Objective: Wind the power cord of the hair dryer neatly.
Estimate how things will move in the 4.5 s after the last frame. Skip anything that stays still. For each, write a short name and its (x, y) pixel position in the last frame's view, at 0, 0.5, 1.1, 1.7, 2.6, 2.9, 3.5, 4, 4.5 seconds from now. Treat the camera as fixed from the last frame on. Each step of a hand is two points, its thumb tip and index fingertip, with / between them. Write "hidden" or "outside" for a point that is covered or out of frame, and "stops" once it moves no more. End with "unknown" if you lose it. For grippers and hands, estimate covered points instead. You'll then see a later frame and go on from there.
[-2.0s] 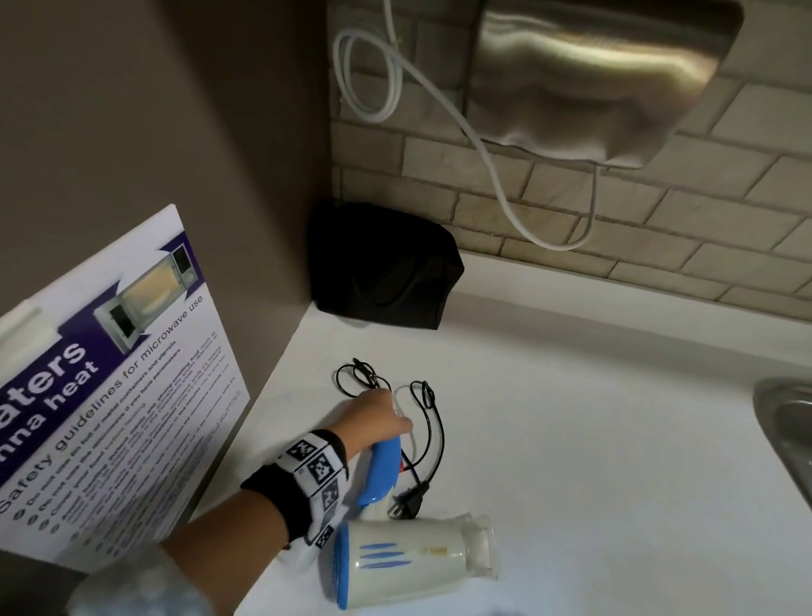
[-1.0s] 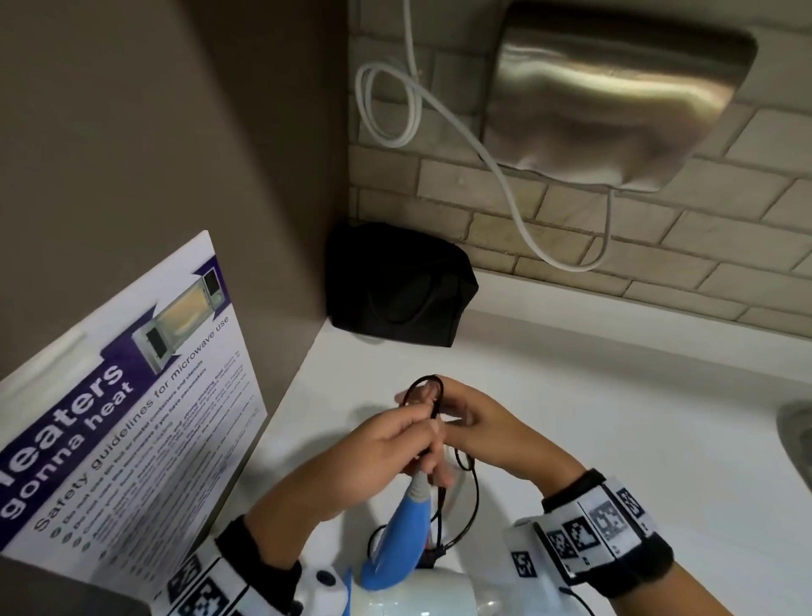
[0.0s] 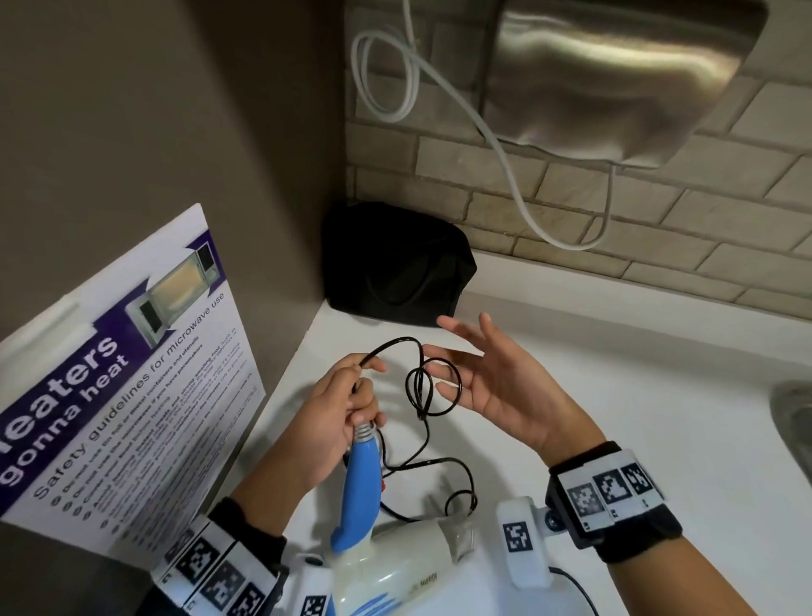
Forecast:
white and blue hair dryer with black power cord: (383, 561) (382, 563) (384, 562) (376, 554) (378, 554) (379, 548) stops
left hand: (359, 374)/(387, 373) (369, 374)/(386, 382) (364, 365)/(370, 391) (326, 364)/(332, 385) (336, 394)/(334, 388) (401, 377)/(396, 351) (381, 365)/(393, 389) (361, 358)/(388, 375) (378, 377)/(390, 406)
right hand: (479, 316)/(438, 322) (431, 335)/(417, 366) (416, 365)/(418, 388) (436, 376)/(434, 392) (452, 361)/(450, 382) (439, 368)/(437, 393) (422, 368)/(422, 400) (442, 339)/(403, 370) (416, 356)/(423, 401)

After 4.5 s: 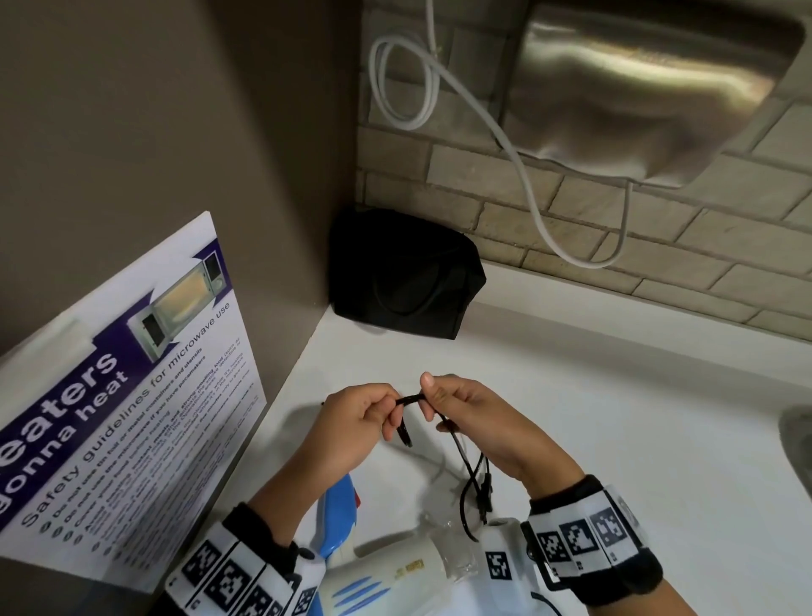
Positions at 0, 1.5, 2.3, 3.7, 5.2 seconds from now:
white and blue hair dryer with black power cord: (383, 574) (380, 574) (384, 567) (382, 560) (387, 557)
left hand: (385, 393)/(397, 425) (313, 401)/(325, 421) (313, 436)/(329, 445) (307, 391)/(320, 398) (405, 377)/(422, 398)
right hand: (426, 375)/(432, 421) (450, 380)/(456, 396) (481, 390)/(475, 403) (467, 380)/(478, 409) (479, 371)/(445, 365)

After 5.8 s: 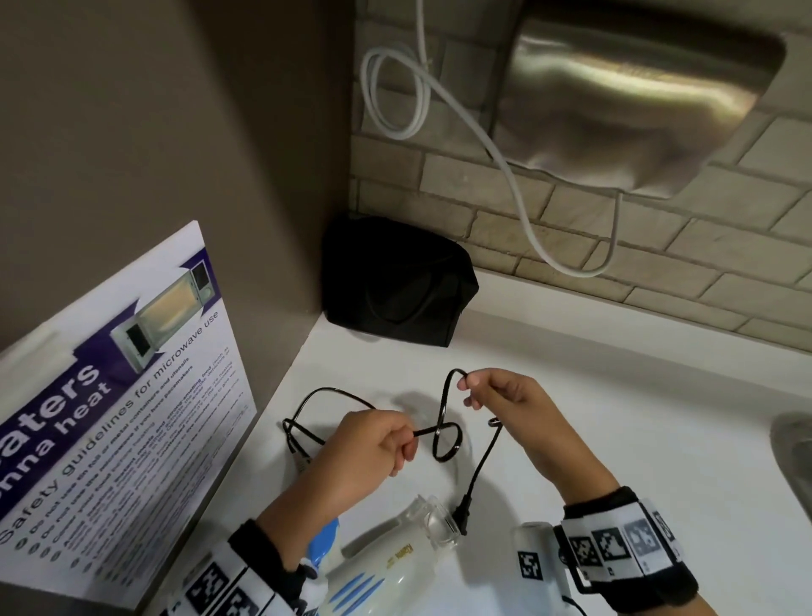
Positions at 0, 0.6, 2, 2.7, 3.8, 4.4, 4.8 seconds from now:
left hand: (387, 437)/(407, 462) (352, 363)/(367, 390) (348, 406)/(356, 432) (299, 403)/(300, 424) (405, 429)/(401, 387) (371, 434)/(391, 445) (360, 401)/(385, 407)
right hand: (470, 377)/(458, 391) (464, 452)/(463, 457) (443, 420)/(418, 418) (473, 400)/(484, 419) (492, 423)/(470, 415) (468, 426)/(451, 426) (446, 397)/(431, 386)

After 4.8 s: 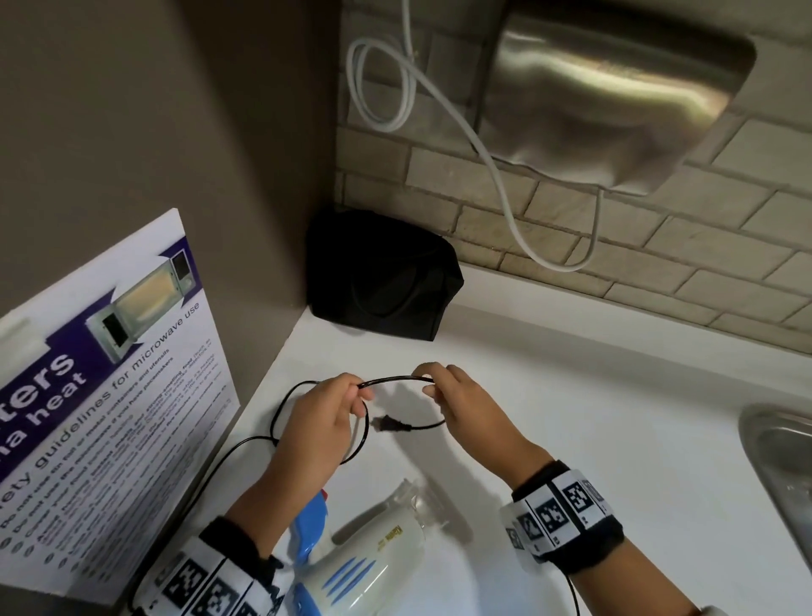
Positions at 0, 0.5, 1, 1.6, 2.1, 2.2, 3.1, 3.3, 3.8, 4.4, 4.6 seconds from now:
left hand: (344, 394)/(370, 399) (388, 378)/(401, 398) (408, 384)/(420, 382) (395, 383)/(405, 390) (390, 396)/(412, 395) (382, 379)/(398, 383) (354, 364)/(368, 384) (356, 369)/(369, 382) (357, 400)/(368, 410) (365, 364)/(385, 380) (376, 367)/(393, 373)
right hand: (431, 389)/(416, 378) (428, 388)/(419, 400) (441, 391)/(422, 373) (426, 396)/(420, 402) (426, 398)/(427, 425) (430, 400)/(430, 423) (425, 429)/(460, 429) (434, 424)/(470, 432) (433, 423)/(434, 426) (473, 385)/(488, 384) (462, 374)/(469, 340)

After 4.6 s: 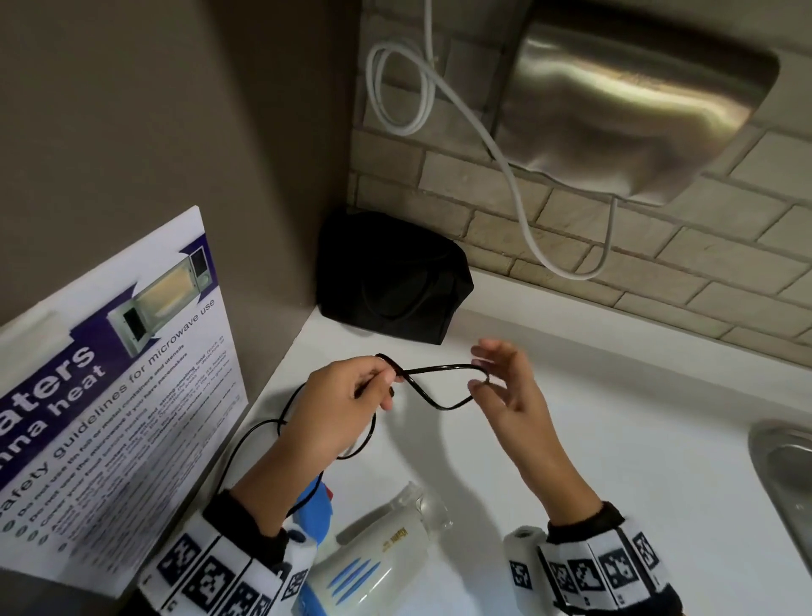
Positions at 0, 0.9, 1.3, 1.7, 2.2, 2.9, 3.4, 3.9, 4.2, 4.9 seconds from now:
white and blue hair dryer with black power cord: (372, 556) (371, 556) (372, 556) (372, 555) (370, 555) (366, 555) (363, 561) (359, 572) (358, 572) (369, 597)
left hand: (387, 369)/(403, 376) (357, 347)/(371, 366) (360, 352)/(370, 386) (326, 341)/(341, 368) (284, 326)/(306, 350) (336, 396)/(351, 381) (317, 415)/(334, 408) (324, 494)/(292, 528) (342, 482)/(305, 476) (404, 416)/(411, 445)
right hand: (472, 379)/(480, 346) (468, 354)/(464, 345) (426, 369)/(404, 372) (484, 393)/(466, 391) (525, 419)/(506, 417) (524, 443)/(515, 459) (521, 446)/(530, 435) (421, 458)/(412, 445) (387, 503)/(372, 493) (411, 465)/(388, 401)

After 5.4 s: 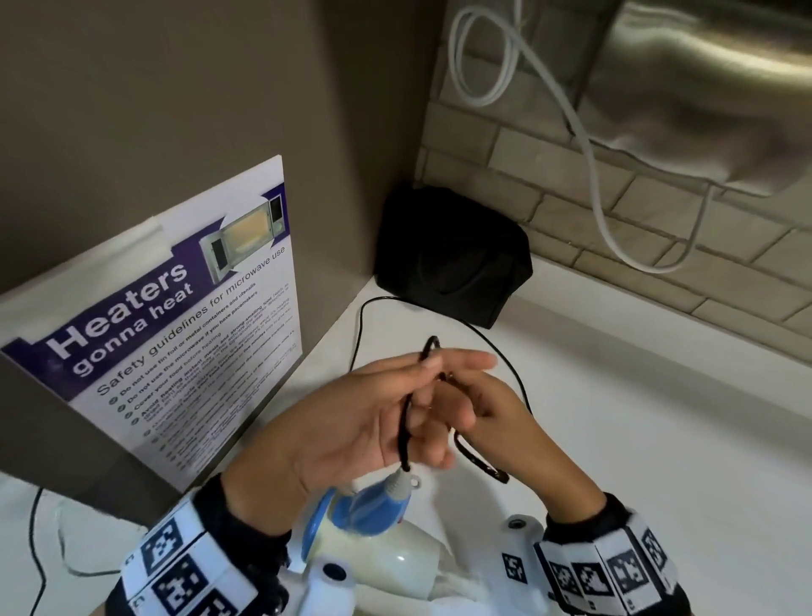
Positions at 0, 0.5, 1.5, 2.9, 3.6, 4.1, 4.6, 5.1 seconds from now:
white and blue hair dryer with black power cord: (373, 549) (363, 481) (378, 463) (346, 512) (363, 513) (363, 508) (345, 508) (341, 516)
left hand: (445, 364)/(494, 364) (370, 291)/(416, 277) (385, 240)/(444, 234) (445, 319)/(478, 336) (420, 318)/(422, 256) (409, 301)/(421, 281) (449, 320)/(488, 324) (439, 331)/(467, 276)
right hand: (434, 397)/(419, 388) (470, 397)/(446, 432) (535, 423)/(520, 450) (468, 251)/(459, 265) (418, 356)/(416, 371) (436, 356)/(434, 363) (426, 276)/(431, 283) (466, 337)/(446, 292)

